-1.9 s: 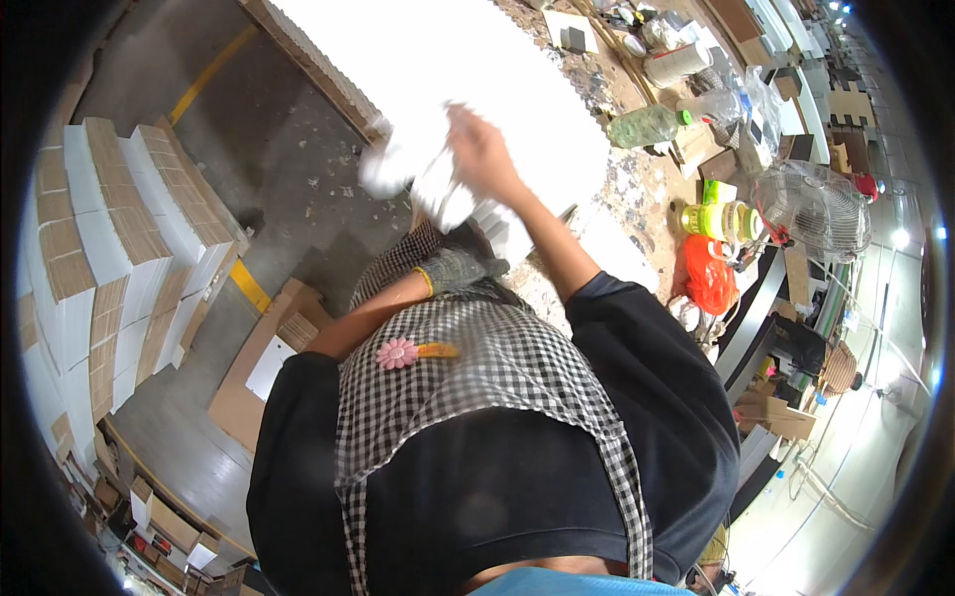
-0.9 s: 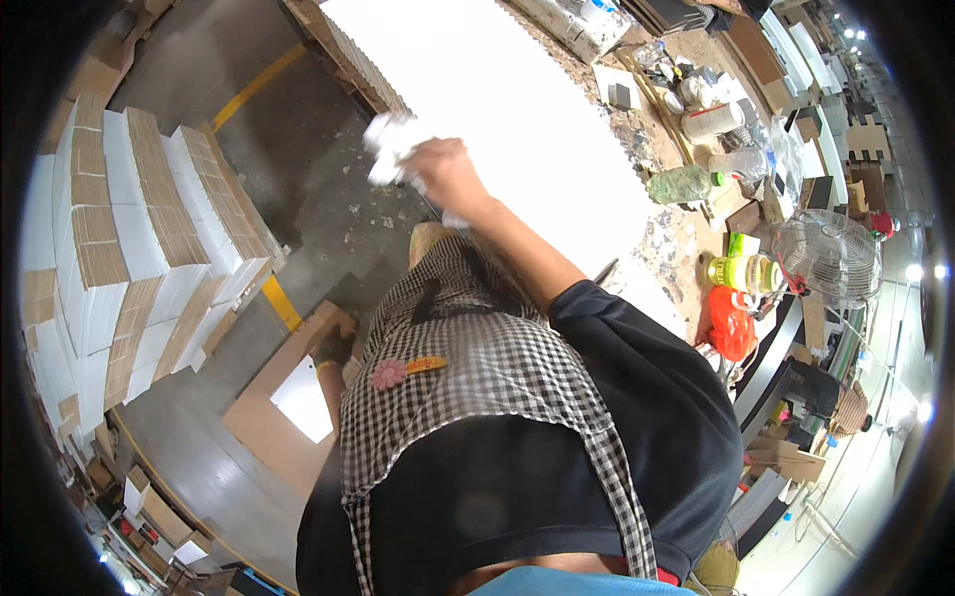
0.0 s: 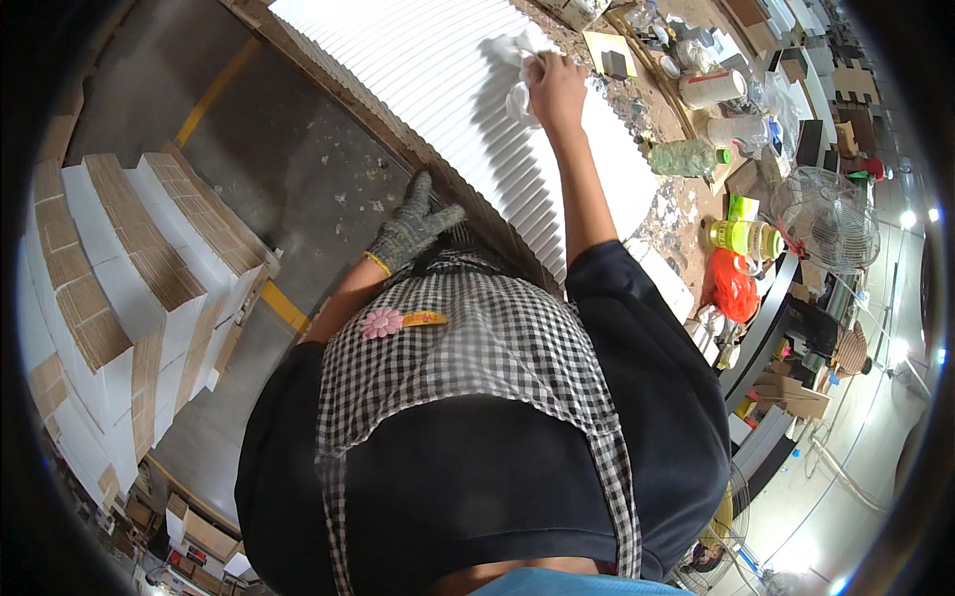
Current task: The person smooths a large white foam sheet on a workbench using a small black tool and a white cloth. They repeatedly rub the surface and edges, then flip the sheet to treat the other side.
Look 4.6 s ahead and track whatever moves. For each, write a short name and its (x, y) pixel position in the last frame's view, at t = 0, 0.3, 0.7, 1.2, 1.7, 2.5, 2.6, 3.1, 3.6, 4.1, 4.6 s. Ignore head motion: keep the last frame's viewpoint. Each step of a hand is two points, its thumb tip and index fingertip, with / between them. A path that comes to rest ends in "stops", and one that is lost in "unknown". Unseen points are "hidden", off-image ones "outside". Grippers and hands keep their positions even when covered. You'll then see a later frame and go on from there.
white cloth: (522, 77) (376, 181) (481, 77) (498, 14) (424, 40) outside (503, 3) (455, 21) (413, 18) (400, 115) (393, 146)
left hand: (455, 217)/(424, 177) (462, 223)/(437, 183) (381, 248)/(362, 224) (350, 241)/(329, 212) (314, 251)/(297, 230) (341, 147)/(346, 115) (369, 146)/(374, 117) (411, 153)/(367, 124) (332, 166)/(334, 154) (280, 171)/(286, 150) (315, 87)/(324, 84)
right hand: (515, 67)/(529, 63) (411, 170)/(405, 151) (478, 87)/(494, 69) (492, 34)/(491, 23) (452, 38)/(439, 32) (491, 8)/(492, 0) (509, 6)/outside (464, 25)/(449, 19) (419, 24)/(422, 15) (402, 67)/(414, 63) (390, 79)/(409, 75)

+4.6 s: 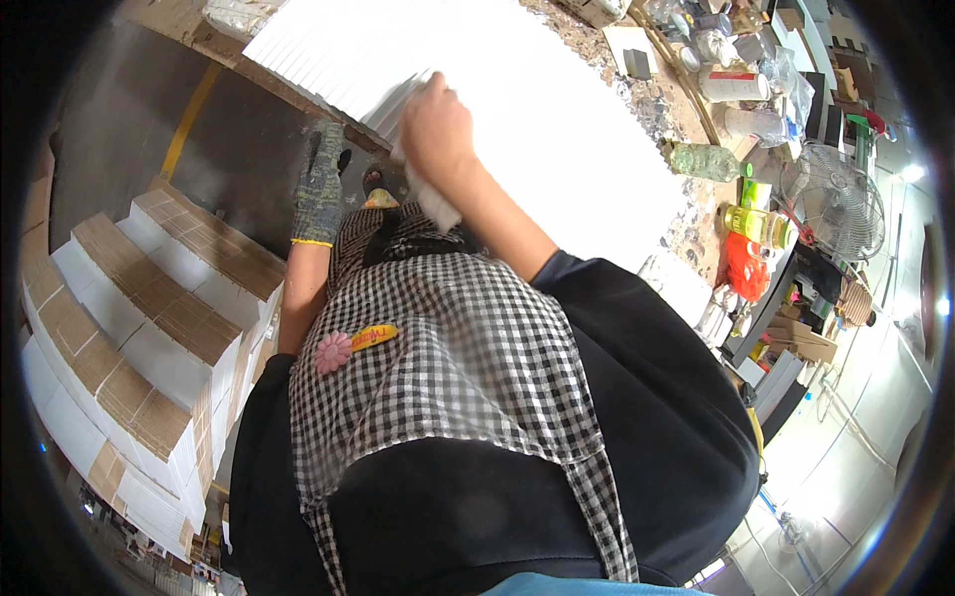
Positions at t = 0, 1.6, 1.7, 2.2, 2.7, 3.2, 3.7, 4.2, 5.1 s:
white cloth: (430, 194) (504, 45) (504, 46) (523, 32) (493, 58) (483, 52) (447, 76) (472, 135) (508, 116)
left hand: (328, 137)/(333, 124) (415, 144)/(369, 140) (415, 144)/(369, 140) (418, 147)/(373, 140) (411, 149)/(373, 140) (283, 202)/(281, 180) (304, 196)/(294, 177) (299, 181)/(288, 163) (464, 164)/(457, 102)
right hand: (413, 119)/(431, 109) (530, 51)/(519, 37) (526, 60)/(514, 44) (524, 62)/(525, 48) (483, 77)/(493, 67) (460, 83)/(469, 51) (461, 103)/(463, 83) (491, 104)/(474, 75) (518, 72)/(528, 56)

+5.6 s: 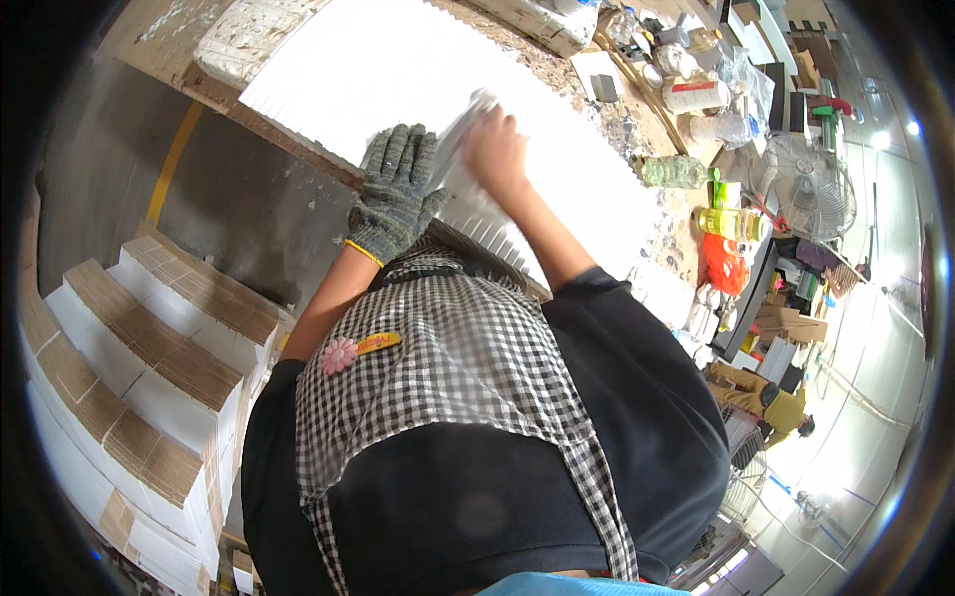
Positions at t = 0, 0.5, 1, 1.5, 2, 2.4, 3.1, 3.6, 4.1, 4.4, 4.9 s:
white cloth: (477, 134) (485, 120) (525, 125) (526, 132) (545, 119) (505, 177) (540, 124) (550, 130) (505, 199) (547, 125) (532, 140)
left hand: (443, 193)/(428, 137) (445, 205)/(427, 138) (450, 233)/(441, 151) (463, 225)/(445, 150) (467, 237)/(450, 152) (461, 234)/(446, 155) (470, 238)/(494, 197) (462, 239)/(490, 208) (460, 238)/(450, 171) (449, 236)/(467, 183) (443, 247)/(470, 192)
right hand: (471, 134)/(484, 121) (479, 108)/(495, 91) (528, 124)/(537, 106) (514, 139)/(535, 121) (555, 102)/(553, 98) (523, 151)/(526, 152) (550, 120)/(559, 119) (563, 104)/(569, 111) (514, 210)/(526, 194) (539, 146)/(545, 141) (528, 148)/(547, 143)

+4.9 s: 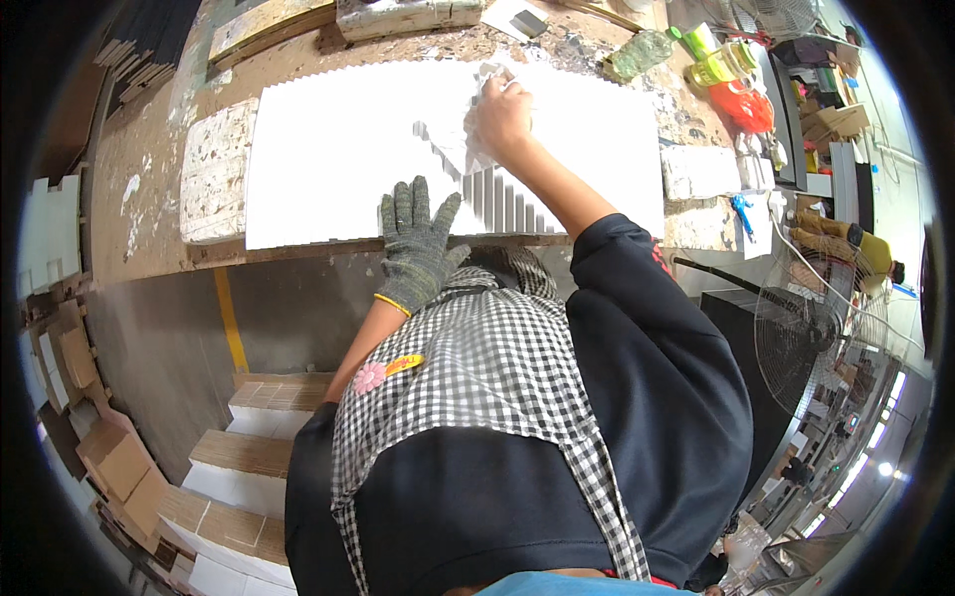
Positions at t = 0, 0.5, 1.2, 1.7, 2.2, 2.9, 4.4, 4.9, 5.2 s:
white cloth: (480, 112) (503, 92) (483, 38) (367, 150) (378, 118) (393, 62) (419, 70) (354, 152) (326, 126)
left hand: (464, 251)/(454, 194) (453, 259)/(456, 205) (433, 261)/(423, 215) (278, 301)/(265, 289) (362, 252)/(338, 227) (422, 239)/(396, 193) (436, 236)/(405, 188) (286, 295)/(267, 289) (267, 324)/(253, 318)
right hand: (482, 120)/(495, 104) (519, 72)/(525, 84) (485, 36)/(490, 35) (396, 151)/(388, 140) (398, 143)/(398, 121) (409, 84)/(415, 71) (421, 87)/(423, 78) (375, 188)/(362, 172) (348, 134)/(345, 119)

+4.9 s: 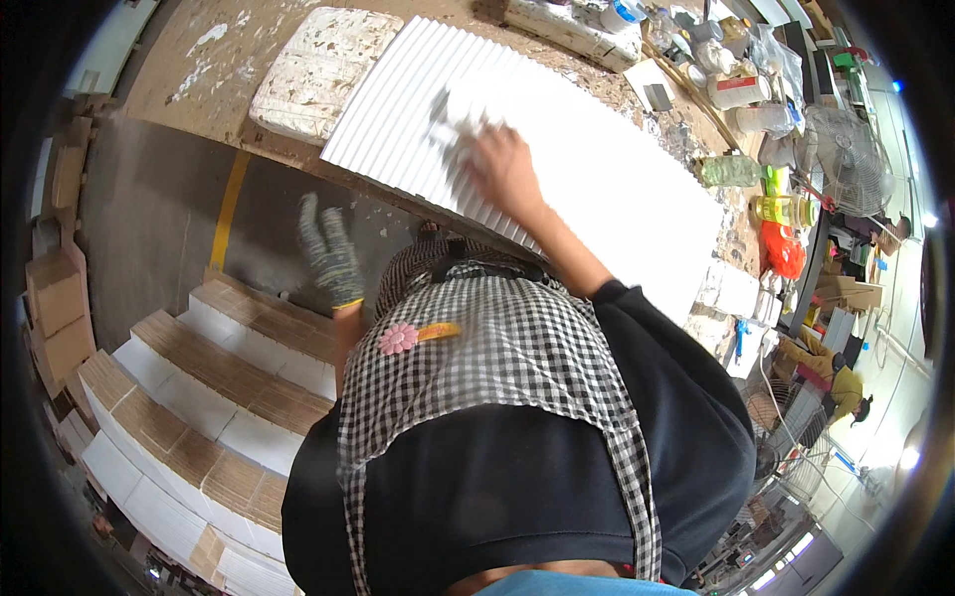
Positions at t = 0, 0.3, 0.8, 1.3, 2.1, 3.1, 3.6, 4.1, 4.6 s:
white cloth: (466, 119) (461, 82) (408, 238) (368, 185) (350, 149) (437, 159) (477, 54) (490, 153) (579, 74)
left hand: (333, 212)/(315, 197) (299, 229)/(285, 217) (318, 222)/(305, 208) (349, 244)/(332, 230) (350, 271)/(333, 258) (325, 193)/(309, 178) (421, 177)/(413, 151) (383, 111)/(363, 91) (386, 107)/(367, 90)
right hand: (466, 160)/(463, 140) (479, 100)/(479, 86) (422, 235)/(404, 217) (404, 212)/(382, 201) (383, 153)/(384, 143) (438, 174)/(435, 148) (514, 32)/(527, 22) (520, 176)/(533, 160) (583, 76)/(588, 73)

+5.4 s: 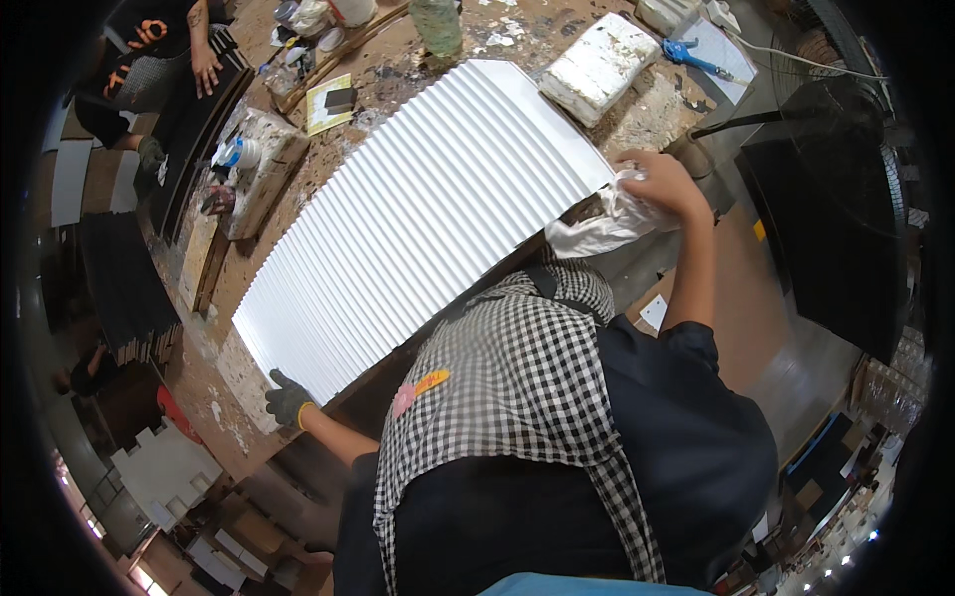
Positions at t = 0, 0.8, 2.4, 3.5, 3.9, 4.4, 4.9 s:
white cloth: (612, 221) (654, 222) (599, 200) (319, 269) (307, 293) (580, 68) (585, 102)
white wrapped brick: (251, 380) (251, 380) (251, 380) (262, 374) (270, 358) (267, 353) (259, 354)
white wrapped brick: (600, 69) (600, 69) (600, 69) (600, 69) (600, 69) (605, 88) (573, 117)
left hand: (272, 370)/(273, 396) (278, 373)/(280, 396) (299, 359)/(292, 340) (241, 375)/(240, 392) (259, 359)/(256, 375) (252, 354)/(246, 370) (365, 283)/(345, 265)
right hand: (627, 185)/(622, 164) (598, 204)/(588, 153) (550, 146)/(563, 154) (285, 337)/(285, 325) (269, 342)/(272, 329) (589, 17)/(597, 3) (584, 75)/(593, 38)

